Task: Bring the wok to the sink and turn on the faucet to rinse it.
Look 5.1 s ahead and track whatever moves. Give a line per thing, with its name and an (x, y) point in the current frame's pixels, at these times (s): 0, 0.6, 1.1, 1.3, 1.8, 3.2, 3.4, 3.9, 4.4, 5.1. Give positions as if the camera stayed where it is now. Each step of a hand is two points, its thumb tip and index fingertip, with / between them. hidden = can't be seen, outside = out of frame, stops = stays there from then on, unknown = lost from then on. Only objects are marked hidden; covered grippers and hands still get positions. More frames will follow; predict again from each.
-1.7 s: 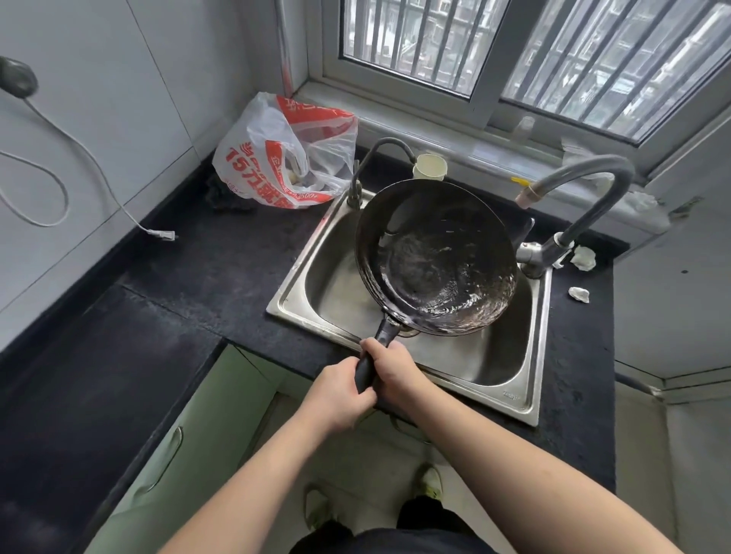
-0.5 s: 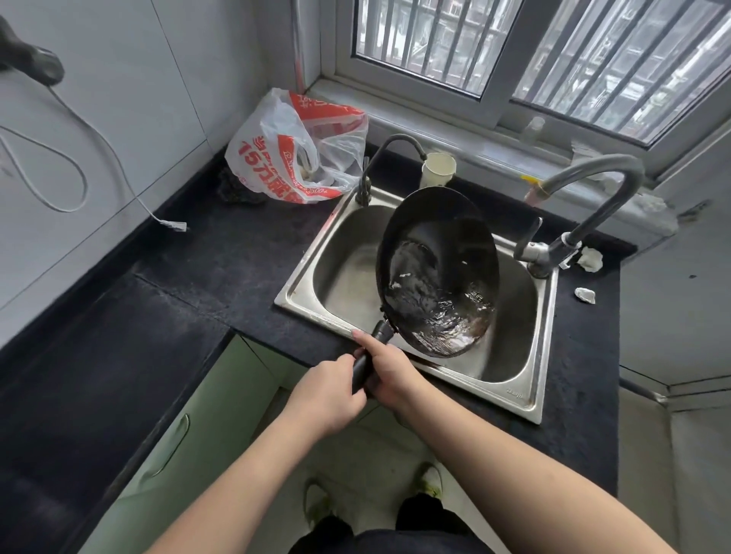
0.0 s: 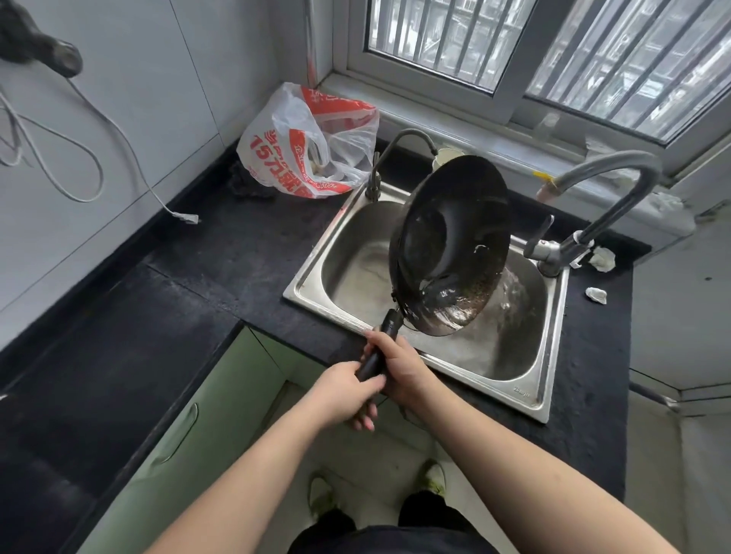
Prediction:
black wok with handle: (449, 247) (444, 250) (443, 256) (443, 264) (444, 268) (449, 237) (449, 221) (455, 231) (447, 210) (478, 152)
left hand: (381, 378)/(373, 385) (383, 378)/(367, 387) (375, 395)/(362, 396) (375, 399)/(363, 401) (379, 398)/(366, 400) (382, 385)/(370, 389) (387, 378)/(375, 384) (380, 373)/(376, 381) (380, 363)/(372, 375) (393, 362)/(377, 374)
right hand: (360, 332)/(370, 343) (360, 322)/(371, 339) (368, 350)/(372, 360) (369, 356)/(373, 365) (373, 356)/(376, 366) (373, 343)/(378, 348) (375, 336)/(380, 341) (372, 319)/(377, 330) (362, 306)/(365, 319) (375, 284)/(381, 300)

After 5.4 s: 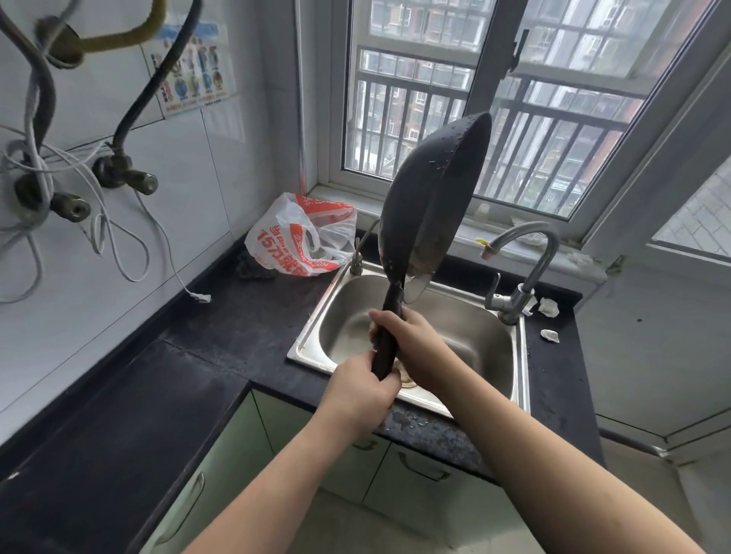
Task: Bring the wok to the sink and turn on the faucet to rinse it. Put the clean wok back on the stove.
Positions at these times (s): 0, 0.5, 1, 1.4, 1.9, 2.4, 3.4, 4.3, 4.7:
black wok with handle: (432, 203) (428, 234) (460, 270) (436, 292) (337, 441) hidden hidden hidden hidden
left hand: (395, 372)/(388, 383) (427, 401)/(430, 418) (470, 467)/(468, 463) (482, 503)/(484, 499) outside unknown
right hand: (370, 314)/(372, 323) (389, 334)/(392, 343) (417, 400)/(428, 403) (416, 449)/(429, 448) outside unknown

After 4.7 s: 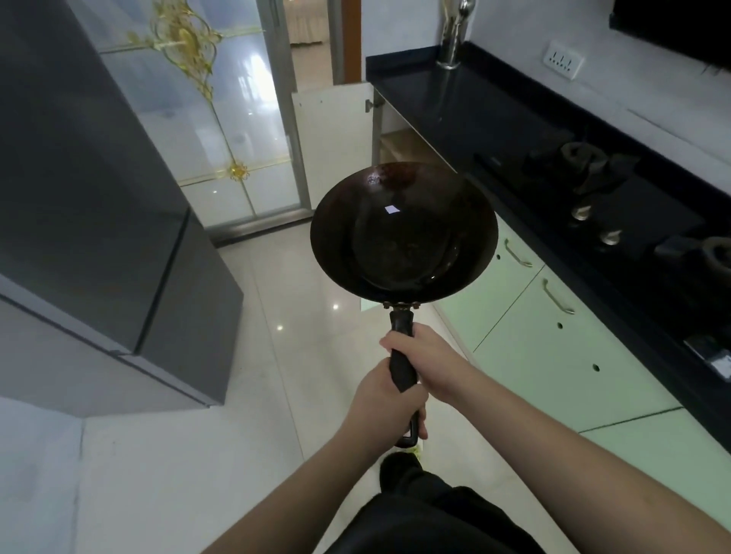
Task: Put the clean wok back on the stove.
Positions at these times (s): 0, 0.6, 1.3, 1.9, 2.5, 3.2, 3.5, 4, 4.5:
black wok with handle: (403, 233) (436, 130) (434, 87) (469, 72) (502, 69) (507, 78) stops
left hand: (417, 390)/(419, 383) (435, 227)/(436, 225) (417, 151)/(418, 153) (436, 123)/(435, 122) (462, 114)/(463, 114) (465, 121)/(466, 122) (462, 118)/(464, 119) (448, 104)/(444, 99) (439, 105)/(438, 98)
right hand: (379, 338)/(387, 345) (410, 208)/(419, 213) (407, 144)/(412, 148) (432, 117)/(436, 125) (458, 110)/(462, 116) (462, 112)/(464, 122) (460, 111)/(461, 121) (455, 100)/(449, 110) (453, 98)/(449, 107)

